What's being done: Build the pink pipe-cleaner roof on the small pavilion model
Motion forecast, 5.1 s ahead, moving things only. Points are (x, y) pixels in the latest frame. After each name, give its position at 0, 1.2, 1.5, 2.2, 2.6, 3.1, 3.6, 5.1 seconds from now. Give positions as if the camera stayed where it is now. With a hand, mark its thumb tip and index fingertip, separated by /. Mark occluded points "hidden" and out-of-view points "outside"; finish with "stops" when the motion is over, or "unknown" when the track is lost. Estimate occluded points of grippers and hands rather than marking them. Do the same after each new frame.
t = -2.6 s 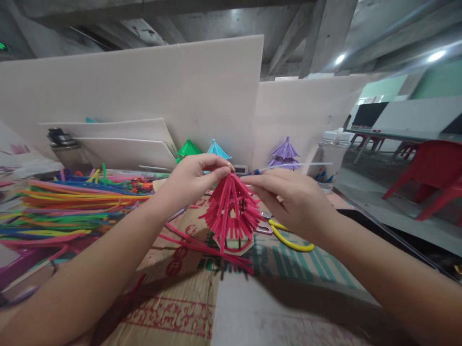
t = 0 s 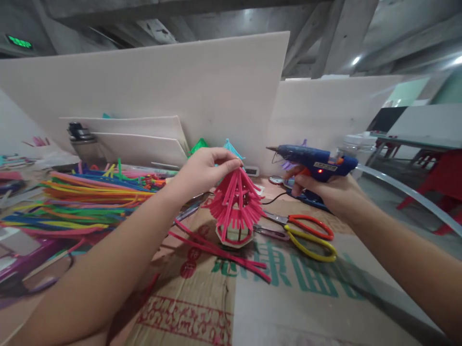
blue hot glue gun: (315, 161) (303, 198) (298, 200) (299, 201) (299, 202) (299, 201) (277, 177) (267, 183)
right hand: (292, 174)/(288, 175) (278, 209)/(284, 197) (277, 211)/(282, 199) (278, 210)/(285, 198) (277, 212)/(284, 199) (277, 214)/(282, 200) (269, 186)/(273, 186) (295, 228)/(282, 215)

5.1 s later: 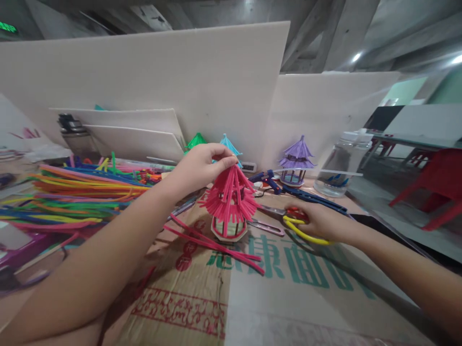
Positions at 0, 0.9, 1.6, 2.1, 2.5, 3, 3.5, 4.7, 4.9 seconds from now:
scissors with yellow and orange handles: (297, 221) hidden (300, 221) (291, 219) (290, 222) (320, 211) (296, 229) (319, 231) (328, 232)
short pink pipe-cleaner piece: hidden hidden hidden hidden hidden (133, 302) (133, 302) (247, 184) (256, 176)
left hand: (238, 158)/(233, 165) (227, 205)/(245, 164) (230, 202)/(249, 165) (228, 200)/(250, 165) (230, 200)/(249, 165) (233, 181)/(237, 140) (234, 165)/(237, 165) (237, 162)/(233, 168) (234, 157)/(233, 152)

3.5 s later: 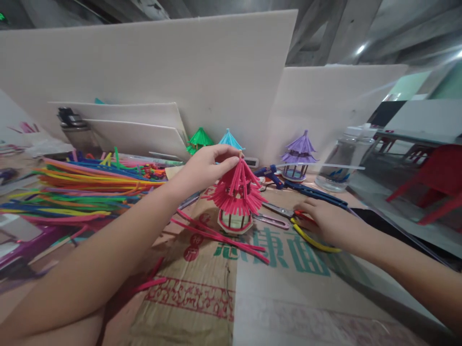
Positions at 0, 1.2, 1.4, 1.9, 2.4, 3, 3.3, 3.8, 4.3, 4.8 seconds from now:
scissors with yellow and orange handles: (300, 222) (308, 226) stops
short pink pipe-cleaner piece: (149, 285) (258, 177) (265, 169) (255, 170) (254, 173) (254, 174) (255, 175) (251, 147) (235, 155) (229, 155)
left hand: (240, 159)/(242, 159) (244, 156)/(240, 162) (242, 151)/(240, 146) (246, 160)/(244, 163) (246, 159)/(244, 163) (245, 160)/(244, 163) (245, 161)/(244, 162) (255, 146)/(257, 160) (248, 159)/(241, 163) (247, 158)/(242, 163)
right hand: (297, 218)/(295, 217) (268, 199)/(267, 201) (271, 182)/(275, 191) (256, 198)/(262, 208) (245, 196)/(252, 204) (247, 203)/(257, 198) (254, 197)/(258, 203) (250, 193)/(256, 196) (281, 185)/(283, 177) (266, 182)/(267, 177)

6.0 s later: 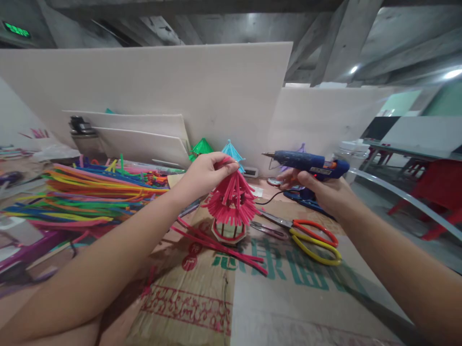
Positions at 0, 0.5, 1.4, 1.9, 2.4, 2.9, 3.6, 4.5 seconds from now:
right hand: (296, 173)/(284, 177) (271, 197)/(282, 197) (270, 201)/(277, 193) (270, 201)/(276, 192) (270, 201)/(277, 192) (272, 206)/(278, 195) (275, 210)/(282, 199) (275, 212)/(280, 198)

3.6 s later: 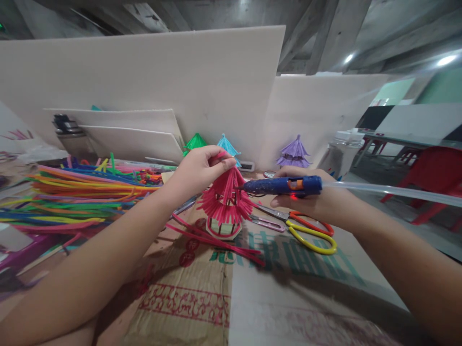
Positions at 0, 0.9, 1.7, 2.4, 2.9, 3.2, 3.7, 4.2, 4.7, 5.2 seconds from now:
blue hot glue gun: (287, 186) (289, 189) (286, 191) (288, 188) (289, 187) (288, 189) (285, 192) (285, 191) (287, 182) (283, 169)
short pink pipe-cleaner piece: (222, 155) (222, 154) (222, 155) (222, 155) (222, 154) (221, 154) (221, 154) (221, 154) (222, 155) (205, 132)
left hand: (234, 161)/(229, 168) (235, 161)/(229, 168) (234, 161)/(228, 168) (235, 162)/(228, 168) (236, 161)/(229, 168) (235, 161)/(229, 168) (235, 161)/(229, 168) (235, 161)/(228, 168) (236, 161)/(229, 168) (208, 123)/(211, 134)
right hand: (270, 202)/(277, 191) (270, 205)/(275, 190) (266, 206)/(272, 189) (267, 202)/(274, 187) (267, 203)/(275, 188) (269, 206)/(274, 191) (268, 207)/(274, 190) (269, 205)/(275, 190) (267, 197)/(275, 182) (277, 176)/(281, 176)

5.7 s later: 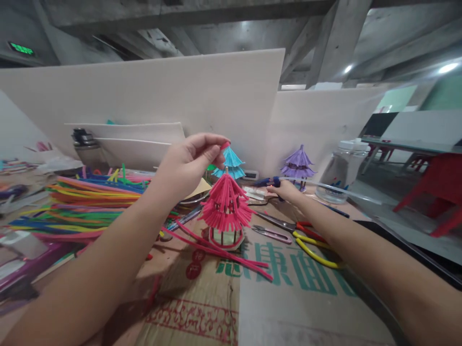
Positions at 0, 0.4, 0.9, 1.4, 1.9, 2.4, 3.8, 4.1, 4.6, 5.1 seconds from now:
pink pipe-cleaner pavilion model: (227, 210) (227, 210) (227, 210) (227, 210) (227, 210) (232, 211) (237, 212) stops
short pink pipe-cleaner piece: (223, 149) (218, 156) (238, 180) (249, 177) (249, 175) (244, 190) (248, 189) stops
left hand: (222, 147)/(228, 143) (223, 151)/(229, 137) (248, 163)/(243, 167) (248, 166)/(243, 170) (232, 155)/(228, 158) (238, 171)/(233, 177) (244, 173)/(238, 180) (245, 173)/(239, 179) (246, 179)/(240, 180) (243, 181)/(240, 182)
right hand: (266, 189)/(268, 190) (269, 192)/(271, 189) (283, 186)/(281, 192) (250, 189)/(247, 199) (251, 191)/(255, 199) (247, 211)/(254, 219) (248, 210)/(254, 217) (248, 209)/(253, 214) (245, 209)/(251, 214) (251, 219)/(251, 207)

